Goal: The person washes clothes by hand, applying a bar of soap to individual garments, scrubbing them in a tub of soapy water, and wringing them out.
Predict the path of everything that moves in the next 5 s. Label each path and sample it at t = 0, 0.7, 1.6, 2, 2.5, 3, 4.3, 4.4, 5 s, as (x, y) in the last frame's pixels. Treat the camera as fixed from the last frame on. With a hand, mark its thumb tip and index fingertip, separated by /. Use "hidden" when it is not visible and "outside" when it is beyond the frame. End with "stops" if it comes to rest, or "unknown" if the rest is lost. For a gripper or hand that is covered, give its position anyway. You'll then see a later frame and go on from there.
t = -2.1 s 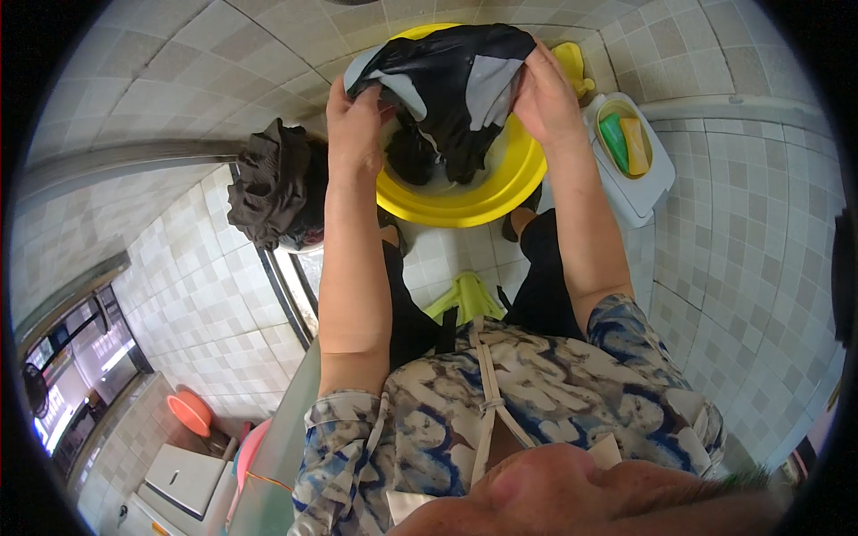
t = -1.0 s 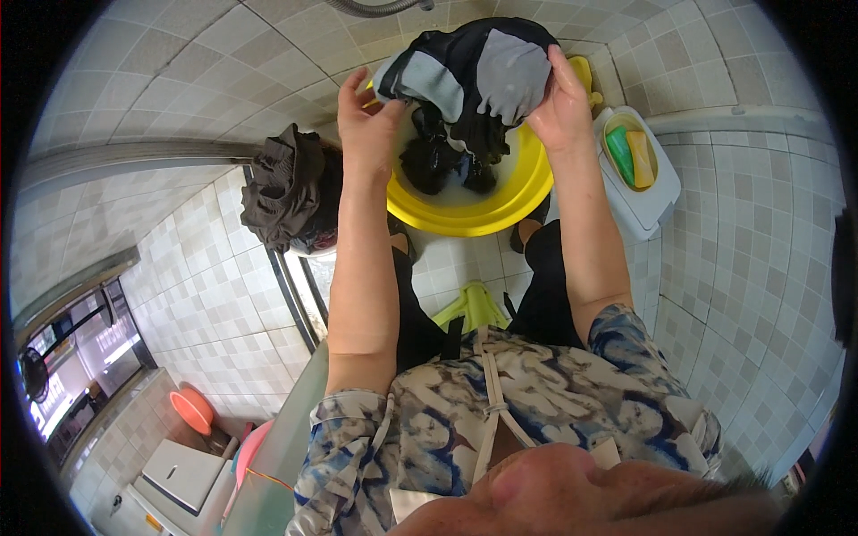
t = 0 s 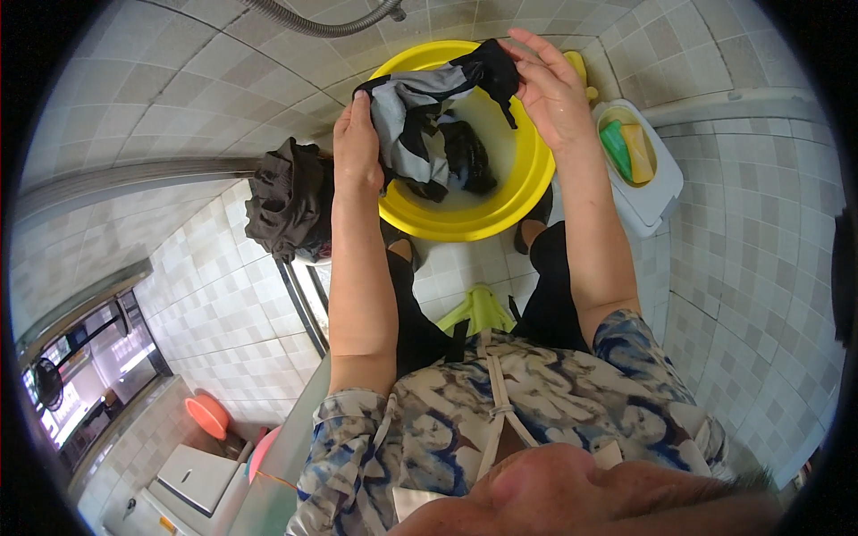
black and gray underwear: (422, 107) (398, 128) (474, 117) (472, 131) (433, 141) (425, 125) (473, 133) (480, 141) (483, 124)
yellow soap bar: (638, 153) (638, 153) (638, 153) (638, 153) (638, 153) (638, 153) (638, 153) (638, 153) (626, 136)
left hand: (362, 90)/(382, 93) (343, 103)/(366, 93) (428, 123)/(398, 100) (409, 104)/(422, 109) (387, 93)/(421, 90) (391, 108)/(407, 89) (449, 106)/(465, 116) (463, 106)/(476, 119) (436, 88)/(474, 78)
right hand: (521, 63)/(513, 32) (437, 153)/(441, 132) (511, 64)/(491, 65) (523, 63)/(504, 62) (476, 88)/(477, 66) (461, 112)/(451, 104) (485, 76)/(465, 72) (489, 73)/(476, 68) (624, 149)/(634, 127)

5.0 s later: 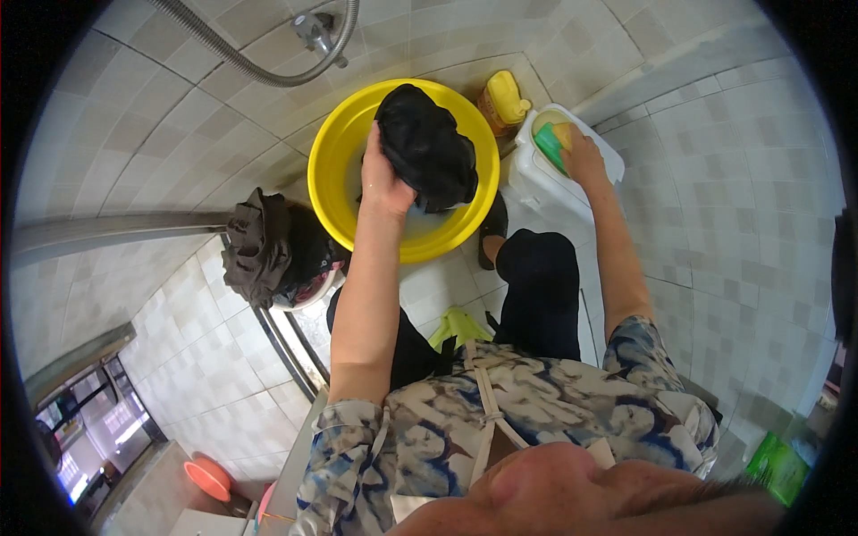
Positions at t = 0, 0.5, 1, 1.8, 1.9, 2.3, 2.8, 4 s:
black and gray underwear: (426, 147) (421, 143) (432, 209) (415, 142) (418, 142) (376, 150) (403, 144) (401, 137)
yellow soap bar: (563, 135) (575, 121) (386, 126) (461, 118) (427, 110) (371, 102) hidden (561, 145)
left hand: (381, 122)/(413, 108) (378, 123)/(414, 109) (397, 133)/(415, 130) (356, 120)/(397, 113) (373, 119)/(414, 115) (353, 130)/(381, 113) (378, 128)/(404, 112) (354, 133)/(375, 124)
right hand: (565, 148)/(570, 126) (573, 134)/(571, 103) (380, 127)/(387, 118) (442, 101)/(435, 85) (411, 130)/(402, 107) (359, 112)/(367, 95) (431, 97)/(426, 86) (456, 91)/(439, 100)

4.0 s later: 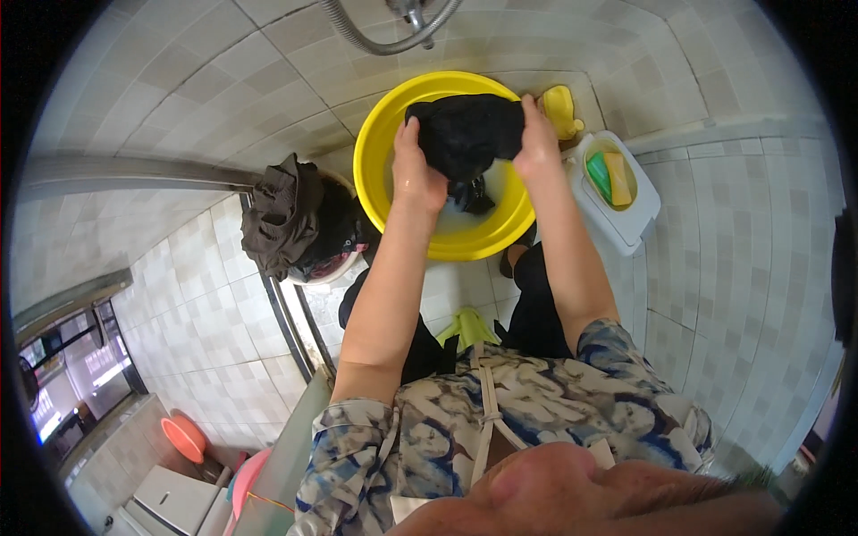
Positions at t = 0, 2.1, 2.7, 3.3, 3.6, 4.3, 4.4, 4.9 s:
black and gray underwear: (465, 131) (475, 151) (490, 144) (426, 137) (411, 165) (456, 133) (463, 128) (476, 210)
left hand: (418, 116)/(440, 111) (461, 139)/(475, 142) (469, 129)/(488, 136) (423, 128)/(452, 125) (401, 119)/(432, 124) (391, 105)/(422, 102) (406, 111)/(427, 107) (451, 138)/(468, 144)
right hand: (530, 98)/(511, 103) (465, 104)/(487, 103) (494, 97)/(500, 97) (431, 159)/(440, 137) (406, 217)/(417, 183) (509, 89)/(499, 84) (519, 84)/(500, 82) (463, 128)/(470, 136)

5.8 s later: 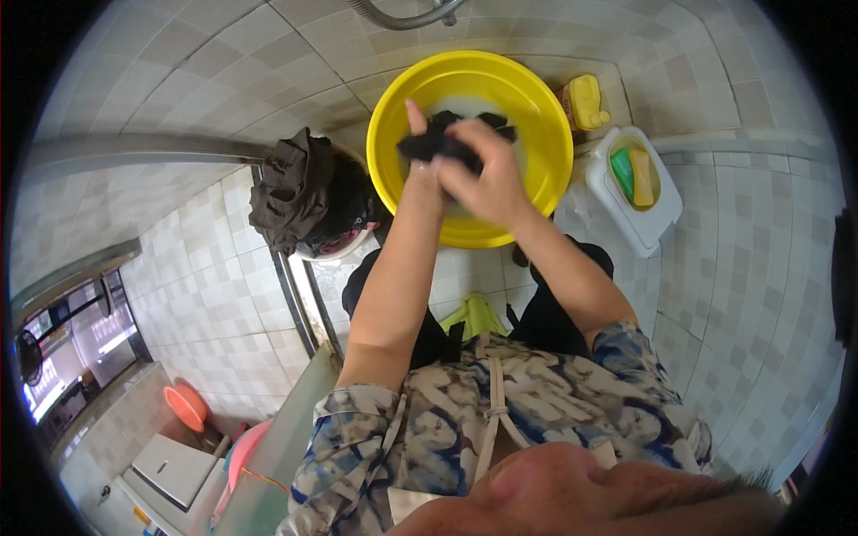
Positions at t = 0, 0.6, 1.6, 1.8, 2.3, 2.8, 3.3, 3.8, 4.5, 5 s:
black and gray underwear: (442, 142) (442, 121) (431, 138) (499, 137) (483, 112) (427, 143) (469, 112) (473, 134) (492, 131) (475, 134)
left hand: (422, 103)/(476, 108) (417, 119)/(441, 114) (418, 130)/(440, 118) (477, 113)/(500, 118) (451, 98)/(438, 85) (425, 113)/(469, 116) (457, 110)/(479, 113) (418, 102)/(474, 99) (466, 114)/(485, 116) (471, 119)/(436, 77)
right hand: (450, 163)/(458, 143) (422, 166)/(441, 137) (409, 190)/(423, 169) (508, 95)/(525, 87) (518, 90)/(520, 82) (409, 217)/(420, 193) (474, 110)/(495, 104) (467, 133)/(467, 112) (507, 95)/(516, 100) (486, 110)/(480, 82)

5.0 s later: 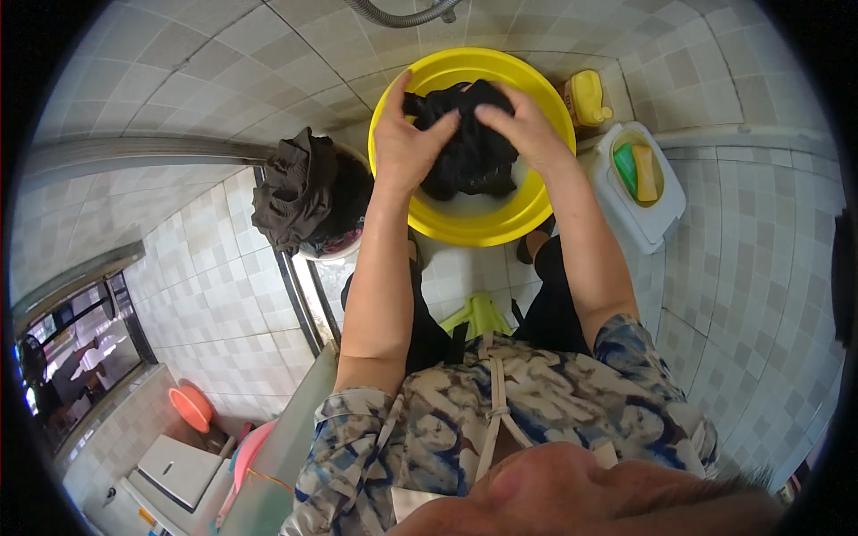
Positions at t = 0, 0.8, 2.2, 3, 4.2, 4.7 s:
black and gray underwear: (468, 134) (484, 135) (481, 167) (436, 150) (463, 151) (481, 106)
left hand: (463, 120)/(425, 79) (457, 123)/(473, 116) (439, 139)/(425, 150) (429, 153)/(421, 169) (428, 140)/(418, 157) (468, 105)/(474, 98)
right hand: (478, 110)/(471, 81) (493, 99)/(505, 104) (478, 138)/(482, 140) (443, 166)/(431, 150) (478, 143)/(477, 138) (493, 77)/(492, 65)

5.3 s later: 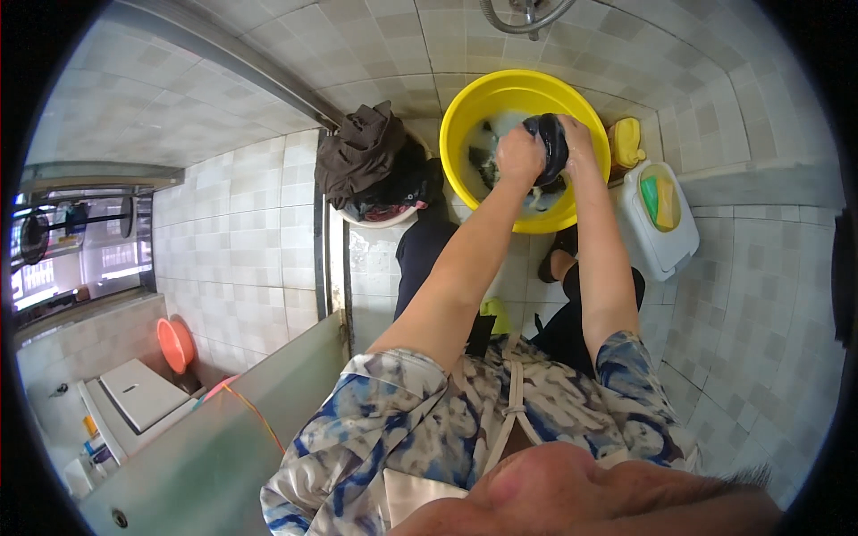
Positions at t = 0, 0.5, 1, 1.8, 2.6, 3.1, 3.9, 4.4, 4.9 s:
black and gray underwear: (548, 145) (443, 119) (359, 155) stops
small white cloth with black straps: hidden hidden hidden hidden (546, 173) (548, 156) (482, 131) stops
gray sock: hidden hidden hidden hidden hidden hidden (505, 181) (520, 175) (568, 147)
left hand: (539, 139)/(523, 133) (408, 86)/(404, 96) (366, 159)/(336, 143) (491, 164)/(488, 126) (498, 160)/(491, 149) (499, 160)/(494, 151) (482, 137)/(484, 145) (492, 127)/(495, 137) (478, 123)/(491, 135)
right hand: (558, 111)/(552, 112) (487, 106)/(490, 105) (487, 133)/(486, 133) (508, 134)/(507, 136) (530, 163)/(522, 164) (539, 132)/(524, 129) (488, 215)/(486, 206) (539, 171)/(533, 169) (610, 143)/(605, 127)

